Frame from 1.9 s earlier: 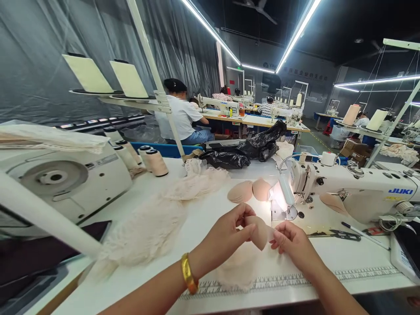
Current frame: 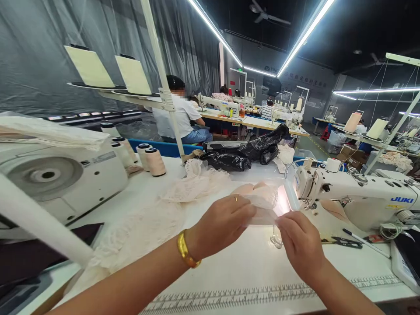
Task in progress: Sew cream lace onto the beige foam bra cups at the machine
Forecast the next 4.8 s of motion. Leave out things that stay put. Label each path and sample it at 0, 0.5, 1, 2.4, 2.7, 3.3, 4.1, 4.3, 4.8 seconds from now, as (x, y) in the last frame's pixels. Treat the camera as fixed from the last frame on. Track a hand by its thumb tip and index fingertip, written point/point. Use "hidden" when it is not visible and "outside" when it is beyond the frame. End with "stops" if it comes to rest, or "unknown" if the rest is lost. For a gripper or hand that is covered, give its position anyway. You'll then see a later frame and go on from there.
beige foam bra cup: (261, 215) (271, 233) (279, 229) (281, 220) (280, 219) (279, 212) (277, 241) (269, 255) (270, 249)
cream lace piece: (260, 212) (272, 226) (278, 224) (277, 215) (276, 214) (277, 210) (268, 238) (266, 249) (266, 244)
left hand: (246, 217)/(248, 225) (258, 220)/(263, 225) (269, 234)/(272, 243) (284, 222)/(280, 225) (283, 222)/(280, 223) (279, 218)/(286, 220) (276, 244)/(281, 248) (274, 244)/(275, 238) (265, 225)/(271, 226)
right hand: (286, 228)/(273, 229) (289, 234)/(286, 244) (292, 234)/(281, 238) (298, 228)/(289, 228) (298, 229)/(290, 229) (298, 227)/(291, 226) (279, 244)/(279, 230) (279, 253)/(275, 239) (280, 251)/(288, 224)

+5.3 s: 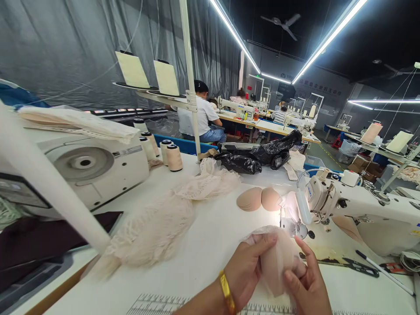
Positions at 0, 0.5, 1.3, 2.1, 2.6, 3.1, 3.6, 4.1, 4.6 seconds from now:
beige foam bra cup: (278, 262) (294, 252) (298, 252) (297, 249) (293, 236) (288, 220) (289, 217) (287, 220) (296, 228)
cream lace piece: (276, 255) (288, 279) (299, 279) (300, 276) (295, 263) (296, 250) (295, 244) (287, 217) (296, 226)
left hand: (279, 233)/(281, 238) (281, 277)/(280, 281) (276, 264)/(287, 267) (275, 260)/(287, 266) (276, 246)/(280, 250) (275, 239)/(282, 244) (276, 237)/(285, 240) (286, 252)/(282, 240) (278, 250)/(283, 248)
right hand: (285, 275)/(295, 239) (304, 242)/(296, 249) (309, 240)/(300, 241) (310, 240)/(300, 240) (313, 244)/(300, 242) (316, 239)/(304, 234) (316, 231)/(311, 235) (300, 247)/(297, 243) (319, 243)/(315, 249)

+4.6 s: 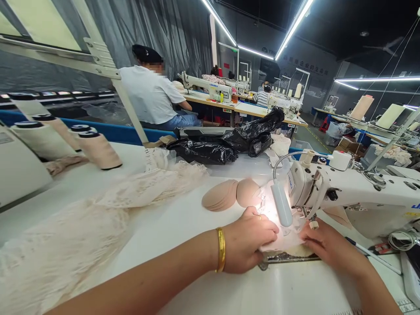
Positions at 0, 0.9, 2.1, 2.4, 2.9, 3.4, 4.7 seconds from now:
beige foam bra cup: (279, 226) (280, 227) (276, 224) (276, 225) (277, 226) (272, 217) (249, 197)
cream lace piece: (279, 223) (278, 220) (276, 219) (275, 220) (275, 221) (271, 213) (249, 197)
left hand: (257, 256)/(263, 253) (257, 233)/(267, 240) (263, 236)/(273, 241) (265, 240)/(269, 242) (274, 257)/(268, 257) (270, 232)/(268, 240) (249, 206)/(258, 209)
right hand: (307, 238)/(303, 246) (293, 235)/(281, 224) (300, 228)/(294, 224) (299, 231)/(293, 230) (292, 250)/(287, 258) (293, 236)/(283, 235) (291, 232)/(286, 230)

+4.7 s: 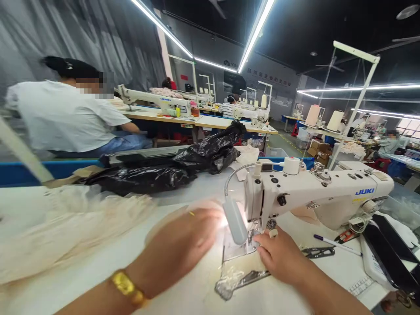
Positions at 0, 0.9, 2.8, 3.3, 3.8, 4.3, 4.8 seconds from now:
beige foam bra cup: (207, 223) (225, 240) hidden hidden hidden hidden hidden
cream lace piece: (207, 223) (213, 241) hidden hidden hidden hidden hidden
black thread snips: (318, 252) (318, 252) (318, 252) (318, 252) (302, 261) outside outside
cream lace piece: hidden hidden hidden hidden outside (179, 300) outside
left hand: (206, 234)/(219, 235) (239, 263)/(248, 259) outside unknown

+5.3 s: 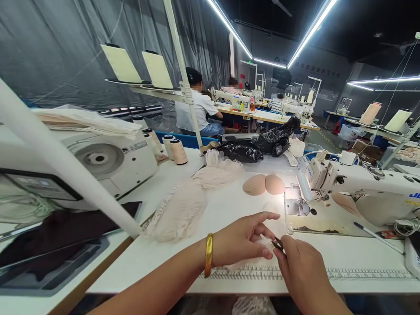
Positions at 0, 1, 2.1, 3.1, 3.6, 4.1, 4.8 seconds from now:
black thread snips: (279, 245) (346, 238) stops
cream lace piece: (253, 249) (294, 237) (271, 242) (274, 258) (272, 203) stops
beige foam bra cup: (255, 185) (255, 185) (256, 185) (274, 244) (276, 216) (287, 220) (288, 222)
left hand: (274, 261)/(281, 220) (288, 217)/(284, 219) (271, 180)/(269, 176) (287, 243)/(286, 228) (274, 230)/(267, 231) (286, 222)/(284, 228) (290, 221)/(290, 226)
right hand: (277, 248)/(280, 251) (300, 249)/(296, 226) (293, 214)/(292, 226) (296, 232)/(296, 235) (296, 220)/(289, 227) (305, 222)/(295, 224) (307, 225)/(296, 226)

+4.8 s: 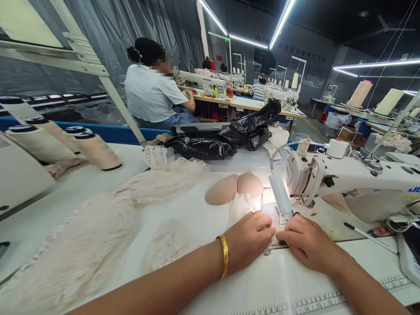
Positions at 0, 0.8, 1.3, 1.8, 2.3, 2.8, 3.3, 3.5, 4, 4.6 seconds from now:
cream lace piece: (249, 214) (253, 205) (250, 200) (244, 239) (257, 269) (250, 283) (261, 268) (267, 290) (279, 262) (281, 263)
beige foam bra cup: (269, 231) (269, 220) (264, 215) (244, 256) (248, 292) outside (260, 310) (276, 268) (279, 235) (281, 235)
left hand: (269, 236)/(270, 241) (278, 224)/(276, 225) (277, 221)/(274, 217) outside/(282, 298) (235, 238)/(247, 241) (239, 246)/(249, 248) outside/(275, 310) (257, 297)/outside (262, 256)/(263, 265) (266, 257)/(266, 262)
right hand: (292, 239)/(277, 242) (294, 226)/(280, 225) (294, 225)/(283, 225) (267, 242)/(271, 215) (277, 287)/(289, 246) unknown

